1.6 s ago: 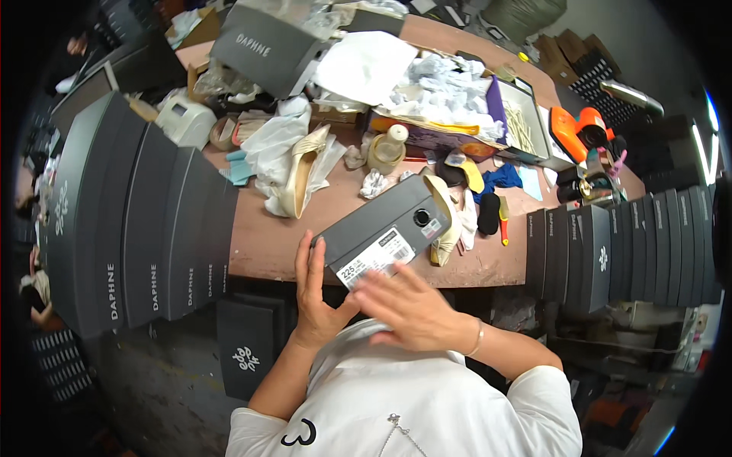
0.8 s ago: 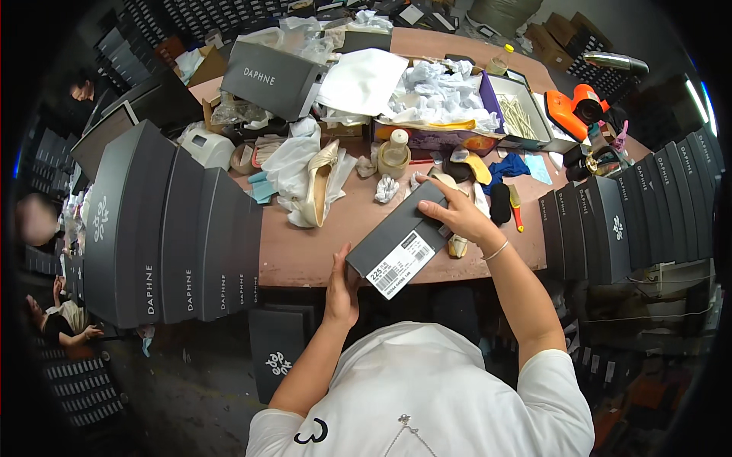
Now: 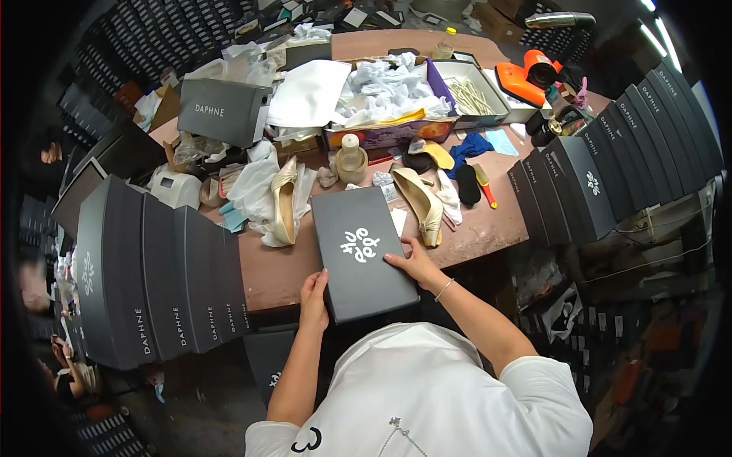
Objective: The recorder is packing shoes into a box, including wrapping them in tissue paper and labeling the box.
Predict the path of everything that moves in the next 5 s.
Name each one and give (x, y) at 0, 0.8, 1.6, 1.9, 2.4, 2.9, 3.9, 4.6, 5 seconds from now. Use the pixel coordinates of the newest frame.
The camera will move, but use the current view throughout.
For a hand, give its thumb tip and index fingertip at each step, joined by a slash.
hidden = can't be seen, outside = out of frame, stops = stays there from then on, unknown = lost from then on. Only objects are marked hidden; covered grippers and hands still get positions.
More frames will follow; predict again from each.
dark shoebox base with white interior: (366, 260) (358, 261) (357, 244) stops
dark shoebox lid with white logo: (363, 249) (490, 193) stops
cream high-heeled shoe: (421, 203) (421, 203) (348, 286) (339, 274) (343, 284) (360, 285) (366, 286) (361, 291) (359, 288)
white paper tag: (397, 221) (397, 221) (397, 221) (397, 221) (397, 221) (397, 221) (386, 231) (399, 252) (349, 267)
left hand: (325, 273)/(329, 272) (334, 282)/(323, 273) (345, 289)/(347, 269) (334, 275)/(331, 261) (349, 273)/(390, 288) (357, 275)/(370, 264) (360, 274)/(378, 265) (354, 279)/(366, 264) (354, 275)/(365, 265)
right hand: (386, 257)/(400, 238) (436, 207)/(448, 179) (440, 231)/(442, 216) (407, 256)/(403, 237) (393, 260)/(376, 252) (406, 255)/(397, 248) (391, 238)/(378, 209) (398, 229)/(382, 209) (390, 212)/(382, 193)

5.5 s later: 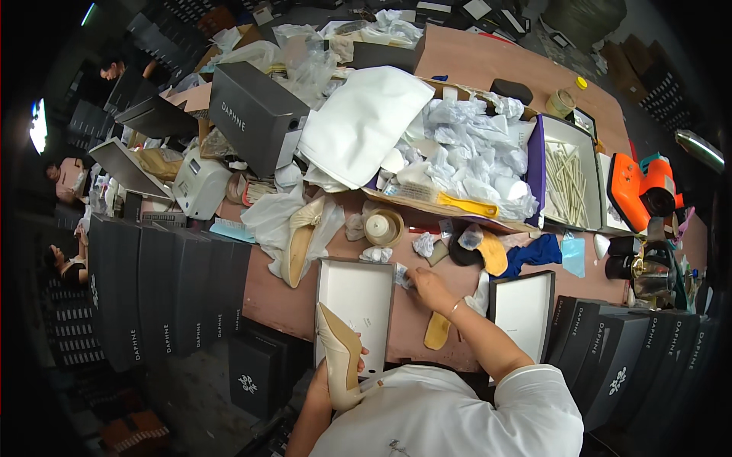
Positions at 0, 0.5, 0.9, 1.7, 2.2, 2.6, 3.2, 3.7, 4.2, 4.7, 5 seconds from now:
cream high-heeled shoe: (342, 356) (348, 351) (349, 350) (320, 366) (316, 372) (317, 368) (333, 359) (343, 340) (343, 349) (345, 329) (356, 324)
small desiccant packet: (404, 278) hidden hidden hidden (369, 346) stops
small desiccant packet: hidden hidden hidden (365, 274) (353, 281) (379, 292) hidden hidden hidden hidden hidden
small crumpled tissue wad: (375, 255) (375, 255) (375, 255) (375, 255) (375, 255) (375, 255) (375, 255) (375, 255) (350, 241) (328, 229) (351, 329)
left hand: (341, 345)/(357, 336) (353, 340)/(366, 333) (352, 339)/(366, 332) (317, 359)/(335, 344) (309, 365)/(328, 348) (315, 361)/(332, 344) (329, 350)/(345, 338) (346, 338)/(353, 331) (334, 355)/(353, 348) (336, 344)/(346, 322) (357, 344)/(342, 318)
right hand: (413, 284)/(407, 272) (393, 187)/(393, 188) (398, 174)/(401, 175) (362, 287)/(369, 292) (353, 294)/(356, 300) (380, 298)/(384, 302) (405, 204)/(404, 194) (398, 280)/(407, 253) (359, 243)/(350, 236) (343, 238)/(342, 223) (365, 329)/(352, 311)

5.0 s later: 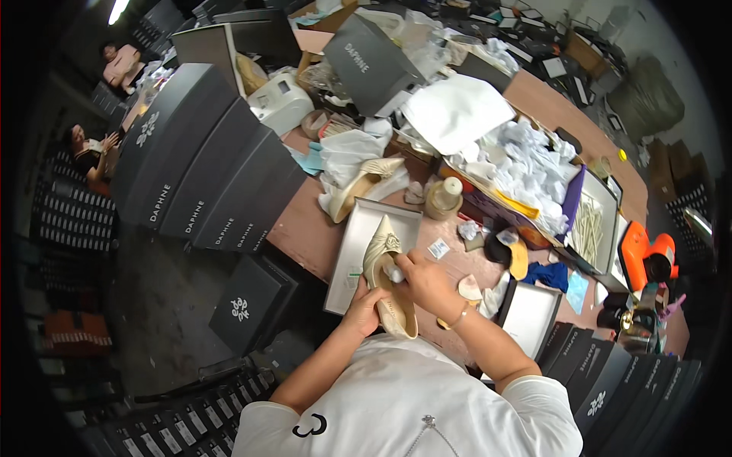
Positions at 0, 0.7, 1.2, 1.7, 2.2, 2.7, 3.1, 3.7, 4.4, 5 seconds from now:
cream high-heeled shoe: (388, 278) (402, 302) (437, 308) (443, 293) stops
cream high-heeled shoe: (360, 187) (360, 187) (360, 187) (358, 187) (331, 180) (360, 257) (371, 274) (383, 277) (373, 282) (364, 286)
small crumpled tissue wad: (395, 272) hidden hidden hidden hidden (442, 283) stops
left hand: (388, 293)/(379, 266) (396, 309)/(387, 286) (428, 319)/(430, 298) (345, 196)/(333, 181) (322, 174)/(322, 175) (345, 241)/(364, 253) (352, 255)/(375, 280) (368, 258)/(383, 281) (361, 265)/(373, 287) (354, 268)/(366, 287)
right hand: (403, 279)/(400, 257) (393, 295)/(398, 277) (426, 295)/(438, 248) (473, 233)/(475, 218) (476, 186)/(476, 186) (469, 159)/(465, 154) (526, 184)/(523, 182) (484, 183)/(486, 171) (534, 197)/(530, 179) (505, 194)/(496, 176)

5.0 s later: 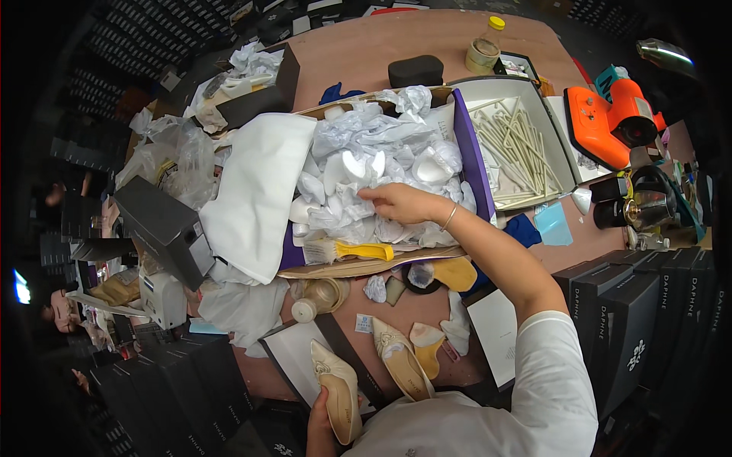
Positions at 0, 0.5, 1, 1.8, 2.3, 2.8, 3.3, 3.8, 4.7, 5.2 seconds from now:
stack of white wrapping sheets: (258, 194) (258, 194) (258, 194) (245, 189) (249, 187) stops
left hand: (317, 385)/(343, 381) (317, 389)/(338, 385) (305, 346)/(290, 323) (276, 218)/(265, 206) (276, 213)/(266, 202) stops
right hand: (382, 218)/(359, 203) (395, 242)/(362, 211) (408, 231)/(392, 220) (372, 226)/(350, 211) (383, 204)/(379, 202) (341, 219)/(343, 210) (333, 219)/(326, 199) (350, 236)/(348, 220) (357, 192)/(365, 185) (380, 196)/(384, 188)

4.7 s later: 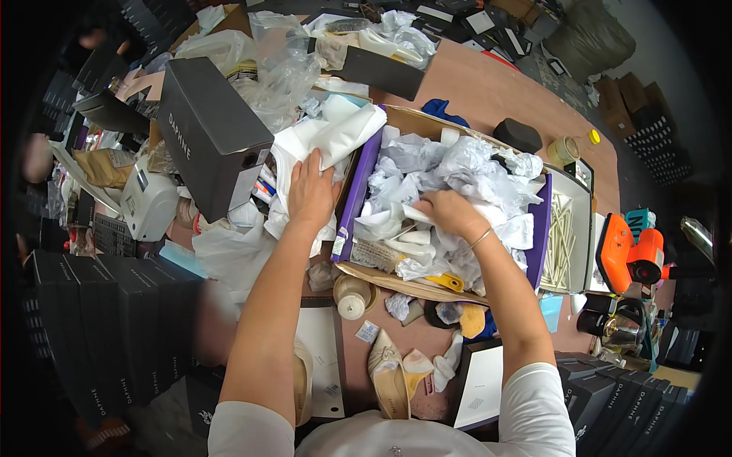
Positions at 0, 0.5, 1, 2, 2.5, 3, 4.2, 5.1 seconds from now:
cream high-heeled shoe: (388, 375) (388, 375) (388, 375) (388, 375) (388, 375) (388, 375) (388, 375) (259, 442)
cream high-heeled shoe: (301, 383) (301, 383) (301, 383) (301, 383) (297, 364) (324, 387) (465, 405) (321, 367)
crumpled white tissue ball: hidden (438, 218) (459, 224) (350, 440) (367, 430) (318, 368) hidden (319, 350)
stack of white wrapping sheets: (326, 139) (327, 137) (324, 142) (318, 166) stops
left hand: (337, 183)/(331, 168) (337, 182)/(330, 166) (336, 182)/(332, 168) (334, 442)/(343, 433) (299, 376)/(295, 360) (324, 401)/(319, 379) (381, 399)/(373, 377) (265, 442)/(289, 451)
right hand: (424, 208)/(432, 206) (442, 223)/(445, 217) (467, 232)/(452, 212) (348, 451)/(342, 439) (360, 442)/(363, 423) (326, 385)/(320, 374) (459, 401)/(457, 389) (317, 378)/(319, 361)

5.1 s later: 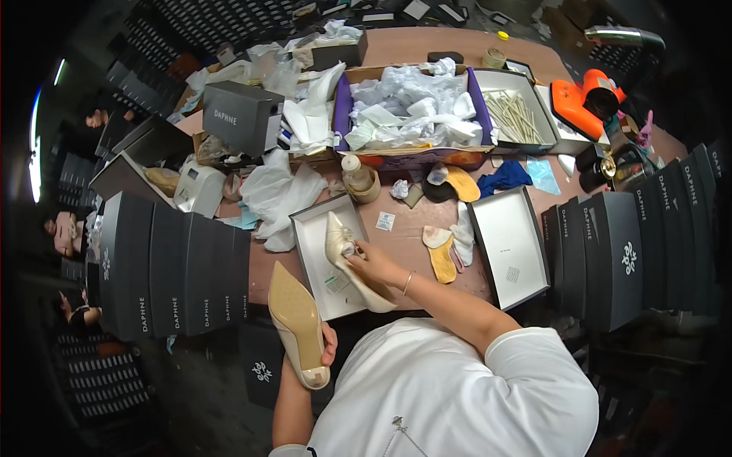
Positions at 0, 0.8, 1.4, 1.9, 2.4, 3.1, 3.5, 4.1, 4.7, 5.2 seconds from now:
cream high-heeled shoe: (297, 324) (351, 313) (363, 315) (351, 305) (352, 308) (338, 307) (350, 306) (341, 308) (353, 325) (356, 330)
cream high-heeled shoe: (352, 263) (321, 258) stops
crumpled white tissue ball: (348, 249) (319, 248) stops
yellow and beige wiping cloth: (439, 251) (441, 258) (395, 266) (387, 254) (397, 230) (353, 172) (447, 169) (368, 182) (349, 301) (328, 290)
clear plastic bottle with white cap: (358, 176) (358, 176) (358, 176) (358, 176) (358, 176) (355, 181) (402, 166) (352, 187) (357, 179) (357, 179)
left hand: (304, 326)/(330, 341) (341, 276)/(356, 261) (355, 274)/(379, 267) (335, 267)/(362, 259) (337, 272)/(363, 263) (316, 273)/(347, 257) (330, 264)/(352, 252) (318, 265)/(340, 252) (330, 282)/(350, 267) (322, 284)/(343, 270)
right hand: (347, 262)/(349, 254) (428, 245)/(435, 228) (394, 272)/(389, 260) (384, 237)/(372, 252) (393, 223)/(386, 228) (372, 179)/(346, 162) (446, 164)/(450, 154) (373, 186)/(358, 167) (374, 332)/(372, 329) (348, 312)/(347, 309)

